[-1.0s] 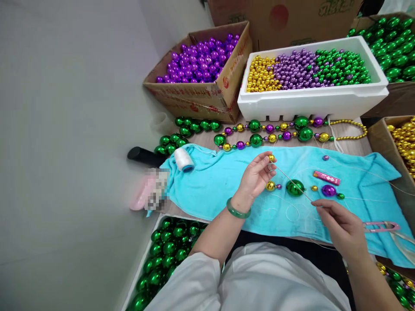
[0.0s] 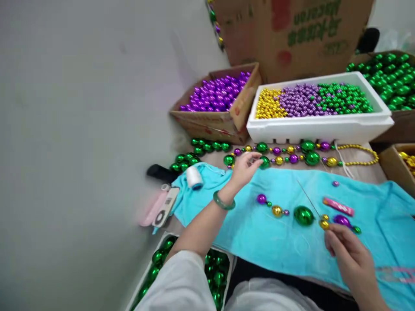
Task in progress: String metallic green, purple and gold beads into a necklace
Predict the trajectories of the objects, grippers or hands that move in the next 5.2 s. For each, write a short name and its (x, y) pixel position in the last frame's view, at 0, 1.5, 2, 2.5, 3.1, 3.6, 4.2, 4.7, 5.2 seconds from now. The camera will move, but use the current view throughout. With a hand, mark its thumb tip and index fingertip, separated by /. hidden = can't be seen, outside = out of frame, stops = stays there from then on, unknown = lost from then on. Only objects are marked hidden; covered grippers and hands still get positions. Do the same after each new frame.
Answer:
small gold bead: (325, 225) hidden (369, 242) (394, 243) (397, 244) (400, 248) (390, 243) (392, 242) (377, 238)
large green bead: hidden (189, 158) (210, 153) (268, 222) (331, 265) (336, 256) (334, 255) (330, 269) (312, 253)
long beading needle: (311, 202) hidden (361, 211) (402, 215) (408, 218) (410, 220) (399, 214) (401, 212) (384, 206)
left hand: (261, 160)/(262, 157) (203, 163)/(195, 160) (217, 160)/(209, 149) (263, 219)/(271, 211) (340, 275)/(322, 224) (347, 265)/(318, 215) (348, 263)/(319, 215) (339, 293)/(313, 224) (318, 267)/(294, 215)

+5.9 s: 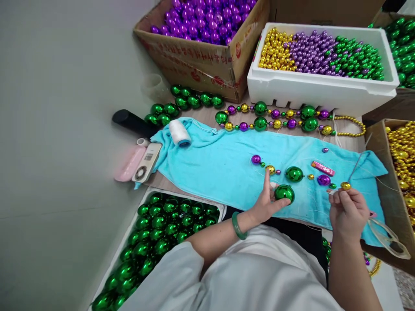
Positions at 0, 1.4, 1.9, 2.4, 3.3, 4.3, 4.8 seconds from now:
small gold bead: (346, 186) (340, 186) (341, 185) (339, 185) (340, 184) (301, 191) (303, 192)
large green bead: (284, 194) (280, 193) (282, 192) (281, 192) (246, 163) (253, 164) (249, 162)
long beading needle: (358, 160) (349, 165) (349, 164) (346, 165) (347, 162) (282, 174) (284, 176)
left hand: (290, 202)/(267, 171) (286, 195)/(264, 170) (287, 196)/(266, 171) (286, 196)/(266, 171) (253, 170)/(242, 157) (246, 164)/(256, 154) (243, 164)/(248, 153)
right hand: (340, 194)/(345, 193) (338, 193)/(340, 192) (337, 193)/(341, 191) (336, 193)/(339, 191) (336, 191)/(339, 191) (304, 198)/(303, 197) (307, 198)/(306, 198)

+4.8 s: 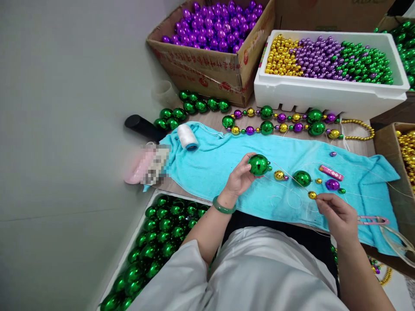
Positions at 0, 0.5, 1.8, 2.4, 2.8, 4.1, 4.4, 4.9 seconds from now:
large green bead: (258, 165) (258, 166) (279, 180) (281, 180) (281, 182) (283, 179) stops
long beading needle: (292, 179) (291, 182) (299, 190) stops
left hand: (252, 166)/(257, 156) (253, 168)/(260, 154) (283, 193)/(287, 167) (284, 190)/(289, 167) (284, 194)/(291, 169) (282, 188)/(284, 166) (281, 185)/(287, 165) (282, 189)/(287, 163)

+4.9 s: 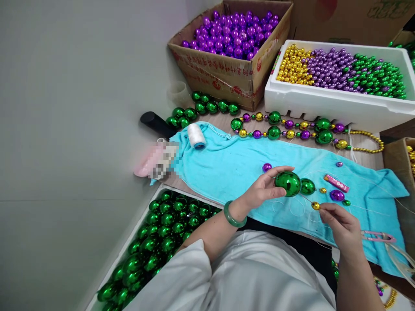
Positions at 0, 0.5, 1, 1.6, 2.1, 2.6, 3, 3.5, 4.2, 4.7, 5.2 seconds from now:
large green bead: (288, 184) (295, 191) (296, 191) (289, 190) (288, 182) (287, 183) (292, 190) (289, 193) (270, 171) (281, 181) (279, 179)
long beading needle: (305, 198) (313, 204) (311, 204) (307, 202) (303, 197) (306, 196) (310, 203) (310, 205) (294, 191) (304, 198) (305, 197)
left hand: (287, 194)/(293, 169) (293, 203)/(296, 177) (294, 207)/(299, 177) (288, 200)/(295, 175) (287, 193)/(285, 168) (287, 195)/(287, 167) (293, 212)/(292, 175) (287, 215)/(288, 174) (266, 174)/(269, 162) (281, 199)/(278, 166) (280, 193)/(278, 165)

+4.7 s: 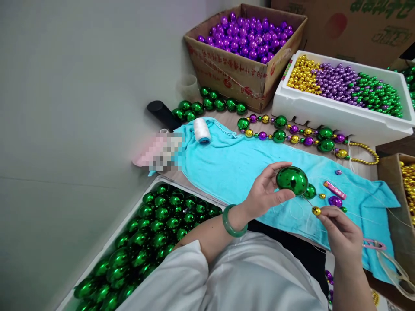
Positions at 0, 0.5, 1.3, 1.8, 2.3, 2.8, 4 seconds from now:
small gold bead: (316, 211) (321, 211) (319, 212) (316, 210) (318, 209) (305, 200) (294, 202)
large green bead: (292, 181) (291, 178) (293, 181) (297, 183) (300, 186) (296, 190) (306, 201)
long beading needle: (307, 200) (308, 199) (309, 201) (309, 202) (312, 203) (287, 175) (312, 166)
left hand: (294, 197)/(290, 166) (293, 192)/(290, 165) (295, 193)/(294, 167) (296, 195)/(297, 167) (302, 203)/(304, 170) (295, 180)/(300, 181) (306, 153)/(314, 154)
right hand: (320, 218)/(321, 217) (325, 220)/(326, 218) (322, 218)/(323, 216) (320, 216)/(320, 214) (320, 215)/(320, 213) (308, 203)/(310, 198) (323, 187)/(318, 190)

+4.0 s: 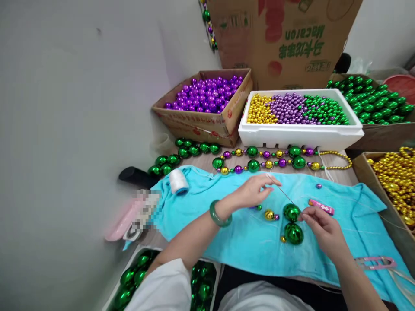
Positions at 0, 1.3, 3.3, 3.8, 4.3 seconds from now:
long beading needle: (285, 195) (318, 186) hidden hidden hidden
left hand: (274, 185)/(282, 184) (300, 123)/(304, 124) outside outside outside
right hand: (302, 215)/(300, 219) (330, 218)/(332, 213) unknown

